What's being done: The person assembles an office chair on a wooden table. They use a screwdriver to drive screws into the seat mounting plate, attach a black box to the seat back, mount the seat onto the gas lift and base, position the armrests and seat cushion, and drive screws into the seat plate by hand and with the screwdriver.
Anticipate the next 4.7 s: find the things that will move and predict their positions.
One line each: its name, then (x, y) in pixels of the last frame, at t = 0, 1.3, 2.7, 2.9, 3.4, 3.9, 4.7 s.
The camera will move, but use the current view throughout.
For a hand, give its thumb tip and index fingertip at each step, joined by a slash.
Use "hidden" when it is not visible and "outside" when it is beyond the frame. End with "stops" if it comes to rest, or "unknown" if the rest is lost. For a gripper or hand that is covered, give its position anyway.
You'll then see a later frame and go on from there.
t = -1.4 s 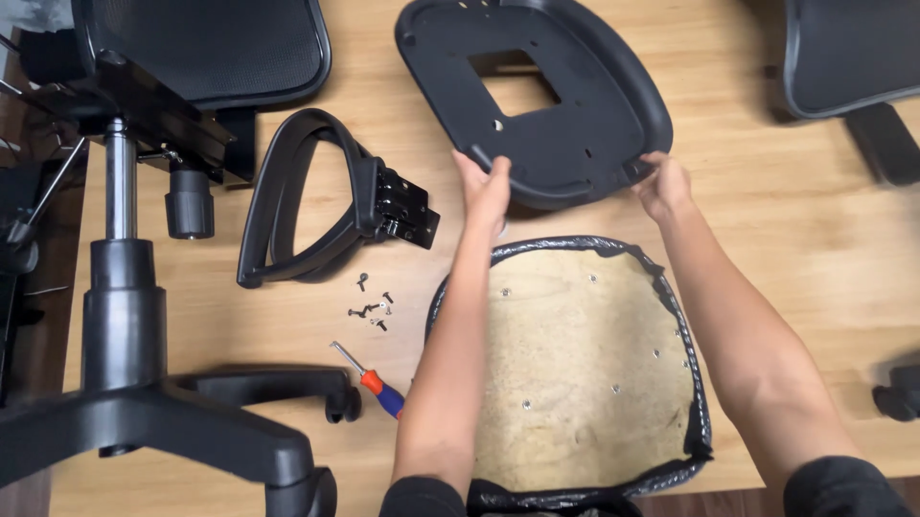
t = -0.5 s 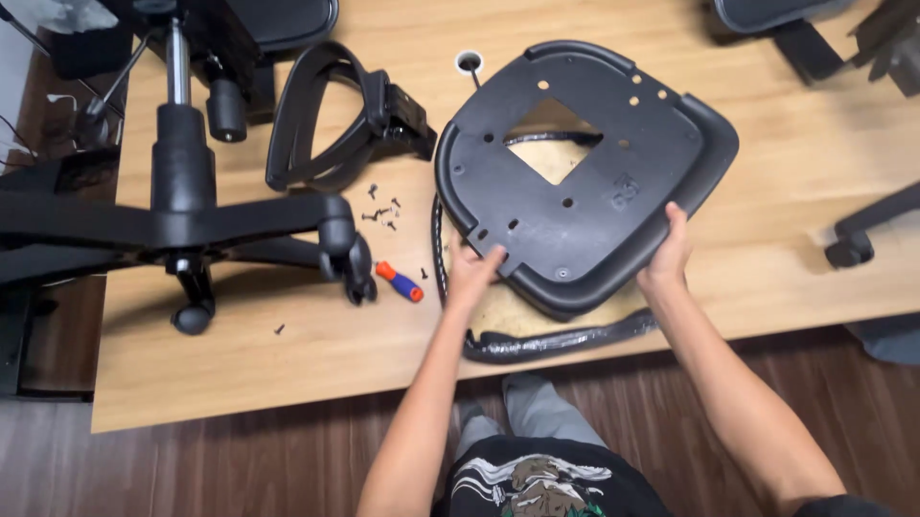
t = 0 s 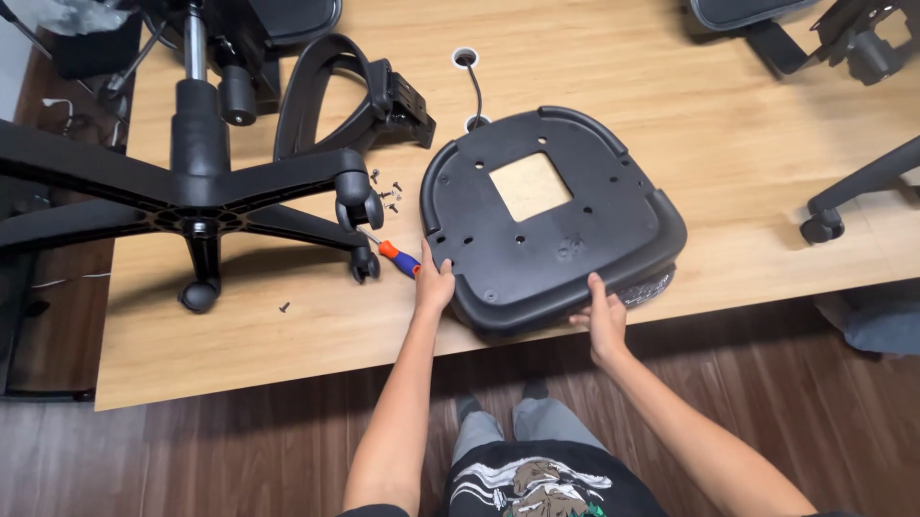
black plastic seat shell: (549, 218) (548, 229) (529, 239) (530, 239) (530, 237) (523, 236) (531, 232)
left hand: (447, 261)/(420, 238) (458, 268)/(422, 244) (434, 257)/(406, 243) (434, 256)/(407, 240) (434, 253)/(401, 242) (436, 292)/(409, 287) (440, 233)/(403, 211)
right hand: (595, 276)/(583, 296) (647, 242)/(652, 250) (628, 256)/(632, 243) (629, 257)/(635, 239) (632, 253)/(644, 241) (636, 244)/(634, 261) (627, 189)/(634, 194)

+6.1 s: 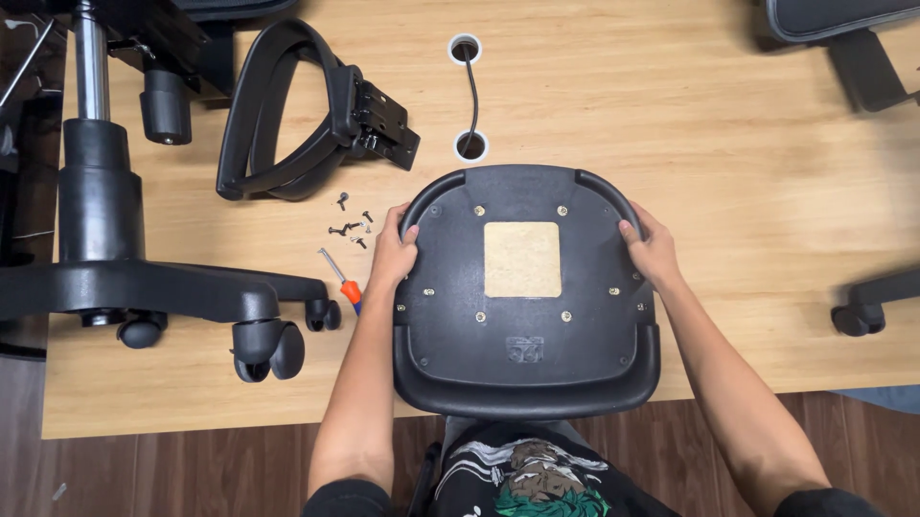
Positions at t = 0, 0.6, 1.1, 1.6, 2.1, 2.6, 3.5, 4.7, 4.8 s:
seat cushion with plywood underside: (522, 267) (519, 269) (518, 266) (505, 267) (498, 259) stops
orange and blue screwdriver: (351, 292) (351, 292) (351, 292) (351, 292) (351, 292) (353, 269) (359, 224) (460, 188) (449, 195)
left hand: (414, 227)/(407, 203) (415, 233)/(409, 210) (414, 232)/(407, 206) (411, 231)/(400, 204) (335, 251)/(333, 237) (340, 260)/(341, 256) (367, 209)/(366, 196) (377, 189)/(383, 181) (387, 189)/(394, 178)
right hand: (622, 222)/(628, 202) (616, 222)/(622, 200) (617, 217)/(624, 197) (584, 200)/(600, 164) (353, 220)/(348, 214) (349, 226)/(349, 225) (392, 197)/(386, 189) (482, 199)/(482, 180) (472, 203)/(471, 185)

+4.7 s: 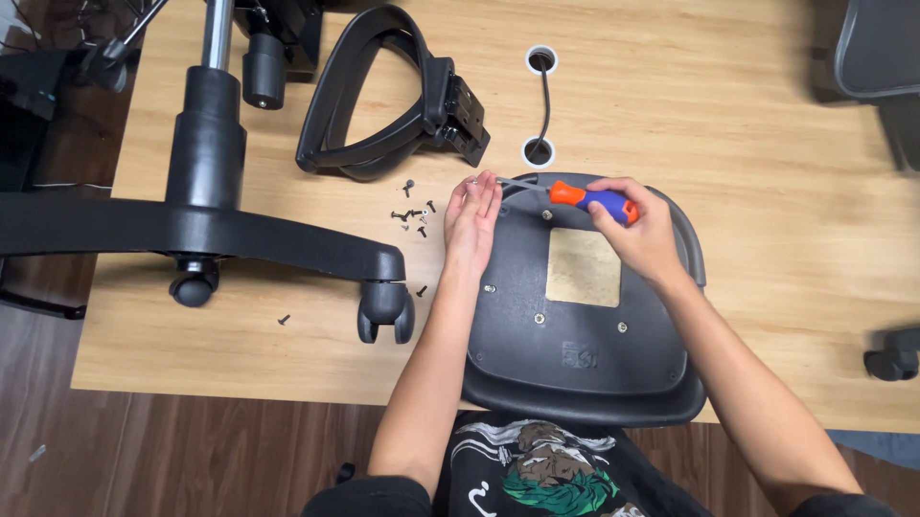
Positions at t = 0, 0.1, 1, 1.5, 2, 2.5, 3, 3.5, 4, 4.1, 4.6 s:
orange and blue screwdriver: (569, 195) (565, 200) (552, 210) (551, 209) (535, 202) (519, 200) (503, 190) (499, 190) stops
small silver screw: (477, 180) (481, 183) (485, 193) (498, 197) (503, 205) stops
left hand: (470, 185)/(475, 178) (482, 186)/(487, 177) (480, 193)/(489, 190) (491, 196)/(503, 193) (516, 225)/(517, 201) (517, 223)/(513, 203) (482, 212)/(477, 191) (501, 224)/(486, 188) (499, 224)/(482, 189) (499, 224)/(483, 189) (497, 225)/(487, 182)
right hand: (592, 208)/(593, 191) (588, 211)/(588, 193) (581, 236)/(570, 219) (572, 228)/(576, 198) (556, 219)/(555, 197) (546, 216)/(539, 191) (523, 201)/(510, 172) (500, 189)/(504, 169) (497, 184)/(498, 154) (496, 191)/(492, 162) (498, 175)/(505, 146)

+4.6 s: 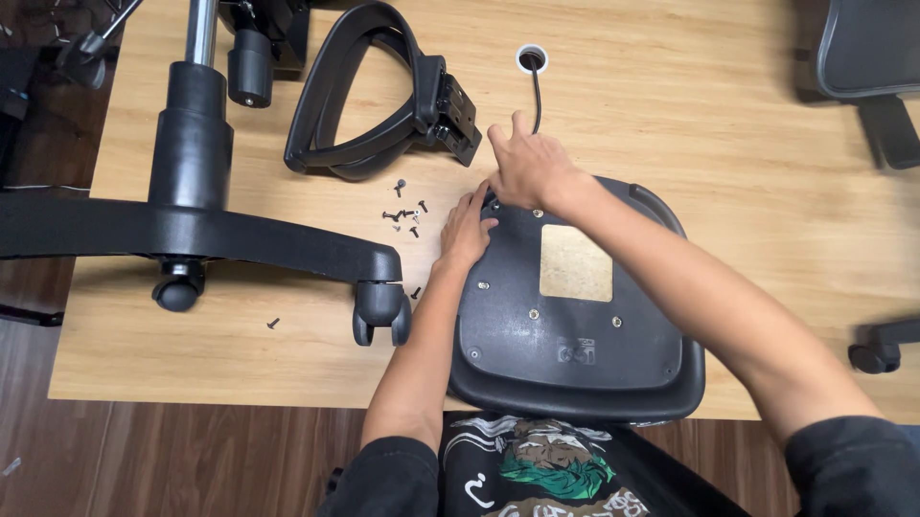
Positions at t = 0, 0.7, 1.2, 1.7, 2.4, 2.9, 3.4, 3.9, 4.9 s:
right hand: (496, 173)/(504, 143) (482, 177)/(498, 149) (502, 180)/(498, 160) (496, 194)/(484, 149) (483, 166)/(500, 145) (478, 165)/(504, 160) (493, 176)/(501, 160) (503, 191)/(499, 167) (491, 162)/(510, 158)

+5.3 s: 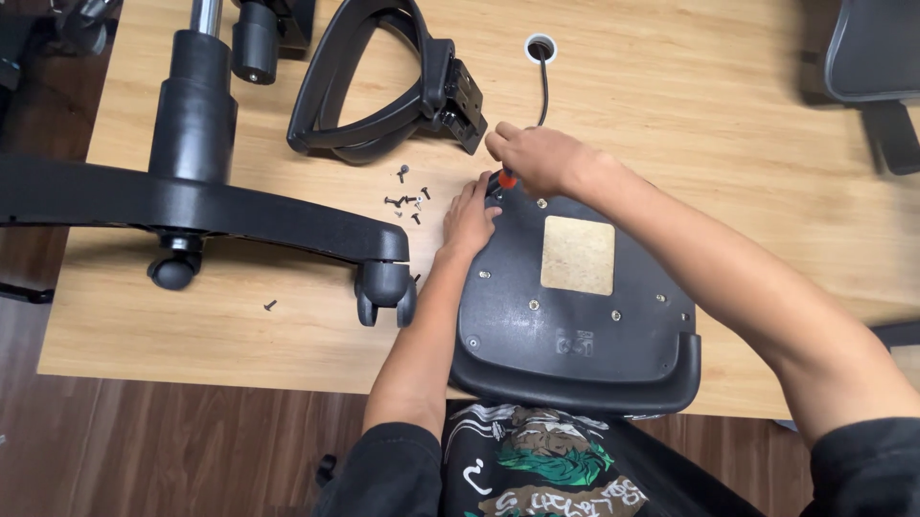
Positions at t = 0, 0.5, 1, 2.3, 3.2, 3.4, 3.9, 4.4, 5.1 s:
orange and blue screwdriver: (507, 178) (505, 177) (514, 175) (513, 178) (500, 180) (493, 182) (497, 147) (487, 180) (576, 179)
left hand: (497, 212)/(486, 170) (498, 212)/(486, 171) (497, 211)/(486, 169) (498, 212)/(486, 171) (497, 211)/(485, 171) (498, 211)/(485, 170) (468, 190)/(464, 175) (419, 204)/(422, 202) (495, 169)/(488, 158)
right hand: (527, 179)/(506, 154) (505, 177)/(507, 140) (502, 147)/(525, 134) (509, 174)/(522, 145) (492, 175)/(500, 153) (489, 174)/(502, 159) (502, 145)/(521, 118) (508, 177)/(521, 173) (606, 189)/(615, 179)

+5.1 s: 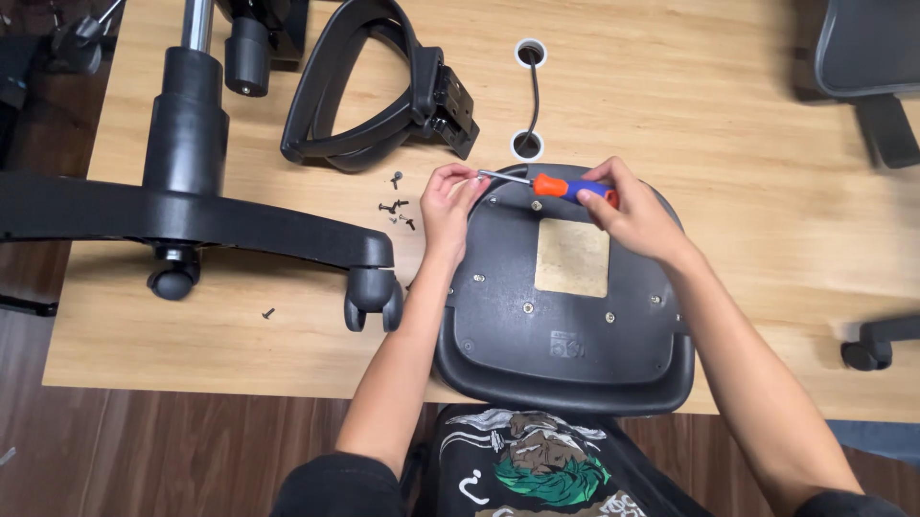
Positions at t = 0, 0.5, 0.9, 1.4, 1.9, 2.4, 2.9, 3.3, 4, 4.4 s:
orange and blue screwdriver: (552, 187) (637, 211) (709, 238) (694, 232) (708, 226) (704, 220) (680, 212) (684, 211) (678, 212) (676, 208)
small silver screw: (477, 174) (550, 188) (616, 222) (629, 224) (650, 227) (673, 219) (659, 221) stops
left hand: (476, 179)/(468, 169) (544, 189)/(536, 184) (611, 218)/(614, 212) (627, 227)/(636, 218) (650, 231)/(657, 220) (642, 238)/(657, 215) (641, 259)/(639, 225) stops
right hand: (581, 196)/(591, 185) (668, 230)/(679, 215) (740, 254)/(758, 233) (710, 245)/(725, 227) (719, 240)/(731, 227) (710, 229)/(723, 212) (692, 213)/(702, 187) (699, 187)/(721, 209) (682, 182)/(702, 198) (695, 214)/(688, 191)

